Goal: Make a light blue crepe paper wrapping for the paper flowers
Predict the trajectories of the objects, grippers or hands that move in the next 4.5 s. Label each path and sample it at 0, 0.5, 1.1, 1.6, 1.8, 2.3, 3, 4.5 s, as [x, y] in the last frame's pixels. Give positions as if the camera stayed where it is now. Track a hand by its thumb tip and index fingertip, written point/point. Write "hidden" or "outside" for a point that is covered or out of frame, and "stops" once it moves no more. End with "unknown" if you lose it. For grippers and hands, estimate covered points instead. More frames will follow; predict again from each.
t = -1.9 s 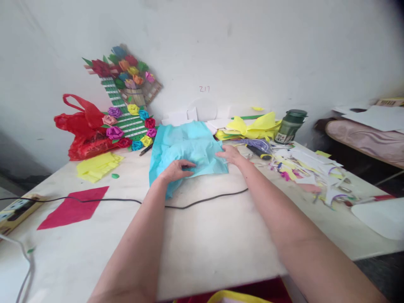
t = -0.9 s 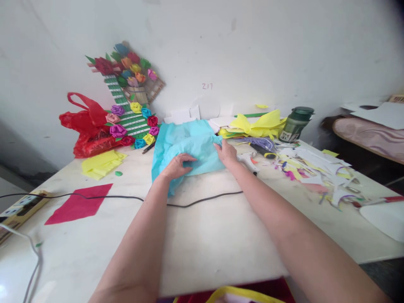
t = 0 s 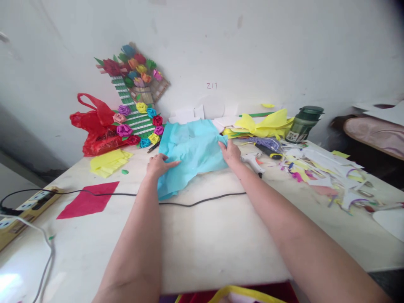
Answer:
light blue crepe paper sheet: [191, 151] [190, 152] [190, 151] [191, 151] [190, 151] [190, 151] [188, 151] [178, 152]
left hand: [179, 162]/[168, 160] [175, 165]/[169, 166] [169, 160]/[166, 161] [170, 160]/[167, 160] [170, 160]/[167, 160] [169, 160]/[166, 160] [169, 158]/[165, 154] [167, 143]/[171, 145]
right hand: [220, 143]/[226, 144] [220, 143]/[227, 144] [218, 141]/[225, 143] [214, 143]/[225, 143] [214, 144]/[225, 143] [214, 146]/[224, 139] [216, 139]/[213, 127] [197, 129]/[195, 128]

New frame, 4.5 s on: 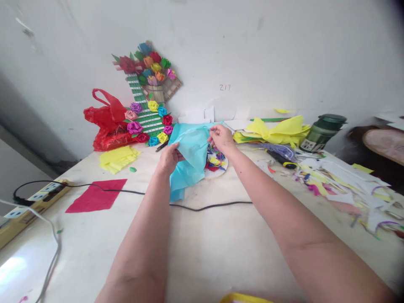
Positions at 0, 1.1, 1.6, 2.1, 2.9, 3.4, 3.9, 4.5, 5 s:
light blue crepe paper sheet: [189, 154] [162, 144] [164, 142] [197, 150] [201, 154] [200, 153] [198, 154] stops
right hand: [209, 132]/[208, 130] [192, 157]/[186, 155] [188, 143]/[187, 147] [222, 138]/[219, 137] [227, 140]/[228, 143] [231, 141]/[234, 149] [230, 145]/[233, 151] [228, 152]/[231, 157] [229, 161]/[232, 160]

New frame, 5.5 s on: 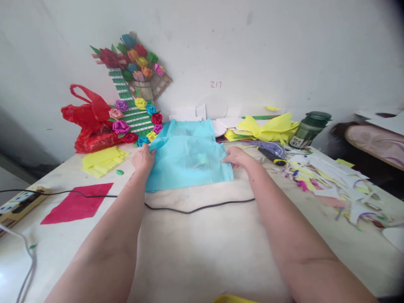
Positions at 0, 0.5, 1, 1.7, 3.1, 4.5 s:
left hand: [156, 150]/[149, 149] [180, 154]/[179, 155] [190, 189]/[198, 179] [188, 189]/[196, 182] [193, 182]/[194, 184] [193, 186]/[201, 173]
right hand: [222, 163]/[226, 162] [208, 165]/[207, 165] [213, 181]/[207, 179] [211, 179]/[209, 179] [209, 179]/[210, 182] [208, 180]/[201, 175]

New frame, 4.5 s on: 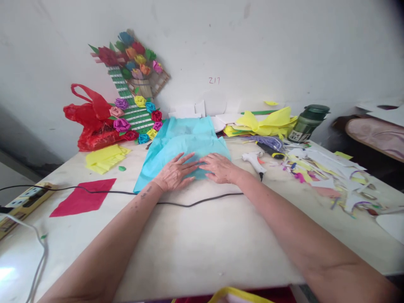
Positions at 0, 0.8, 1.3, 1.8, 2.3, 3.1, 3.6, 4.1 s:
left hand: [193, 180]/[200, 167] [178, 182]/[187, 167] [188, 183]/[197, 164] [204, 191]/[212, 171] [204, 187]/[212, 167] [193, 182]/[202, 168] [191, 181]/[198, 173] [187, 178]/[190, 172]
right hand: [208, 174]/[200, 169] [201, 182]/[192, 171] [202, 175]/[195, 166] [218, 154]/[212, 149] [217, 155]/[210, 149] [209, 176]/[202, 170] [207, 179]/[201, 171] [210, 177]/[205, 171]

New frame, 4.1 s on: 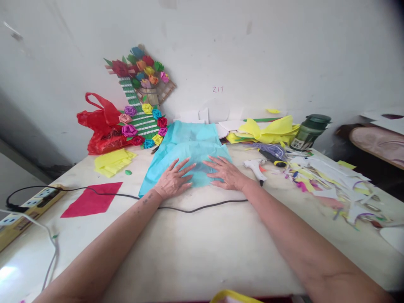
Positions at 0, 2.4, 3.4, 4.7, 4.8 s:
left hand: [190, 184]/[193, 178] [192, 152]/[189, 145] [185, 143]/[183, 143] unknown

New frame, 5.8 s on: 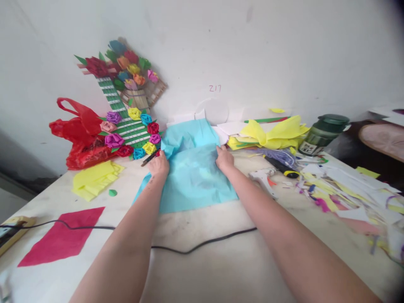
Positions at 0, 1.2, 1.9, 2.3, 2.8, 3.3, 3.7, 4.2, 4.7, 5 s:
right hand: [220, 157]/[216, 147] [220, 155]/[217, 148] [210, 168]/[216, 161] [209, 169]/[215, 162] [207, 173]/[217, 165] [208, 171]/[217, 164] [208, 170]/[216, 161] [209, 168]/[214, 161] [208, 170]/[215, 163] [205, 172]/[213, 167]

